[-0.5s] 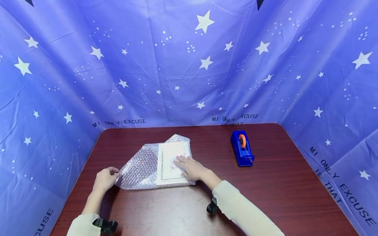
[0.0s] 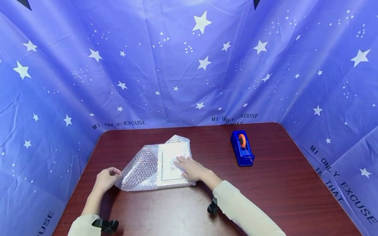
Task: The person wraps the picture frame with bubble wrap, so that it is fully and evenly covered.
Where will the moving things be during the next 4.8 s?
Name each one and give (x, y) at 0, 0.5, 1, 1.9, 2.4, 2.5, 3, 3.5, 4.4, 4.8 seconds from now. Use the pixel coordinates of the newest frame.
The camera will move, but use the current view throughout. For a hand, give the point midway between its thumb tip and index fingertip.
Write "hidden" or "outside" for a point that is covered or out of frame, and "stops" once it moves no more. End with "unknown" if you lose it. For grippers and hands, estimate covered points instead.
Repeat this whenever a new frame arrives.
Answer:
bubble wrap sheet: (157, 165) (157, 165) (159, 164) (173, 162) stops
left hand: (121, 177) (125, 173) (133, 164) (174, 165) (176, 170) (177, 172) (177, 174) (168, 172) (171, 171) unknown

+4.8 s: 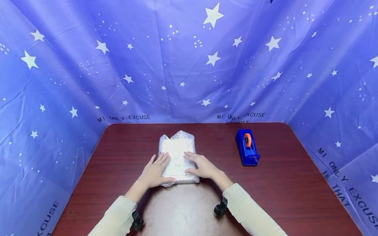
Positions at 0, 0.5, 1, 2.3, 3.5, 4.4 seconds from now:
right hand: (187, 164) (186, 162) (186, 162) (204, 167) (258, 159) (257, 158)

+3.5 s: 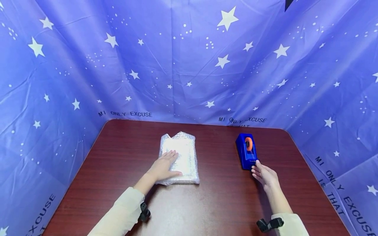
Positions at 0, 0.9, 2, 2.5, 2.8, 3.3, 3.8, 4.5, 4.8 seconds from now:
right hand: (260, 163) (259, 162) (261, 160) (264, 164) (264, 164) (261, 166) (262, 168) (263, 171) (260, 170)

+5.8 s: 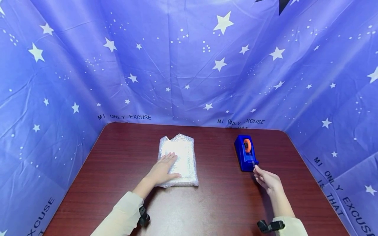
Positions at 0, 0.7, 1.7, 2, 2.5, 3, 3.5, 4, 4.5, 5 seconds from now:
strip of clear tape: (254, 166) (254, 166) (255, 166) (255, 166) (255, 166) (255, 165) (256, 166) (260, 171) (242, 166) (205, 158)
right hand: (259, 169) (258, 168) (262, 166) (261, 166) (262, 166) (262, 166) (262, 166) (264, 171) (245, 169) (210, 161)

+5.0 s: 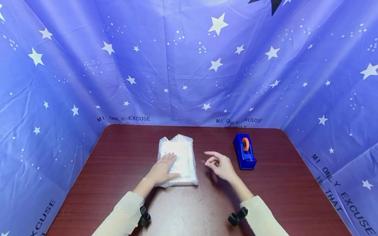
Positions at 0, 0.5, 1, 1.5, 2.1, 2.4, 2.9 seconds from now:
strip of clear tape: (204, 157) (179, 153) (180, 153) (185, 154) hidden hidden hidden
right hand: (208, 160) (183, 159) (183, 158) (186, 160) (196, 155) (187, 161) (186, 167)

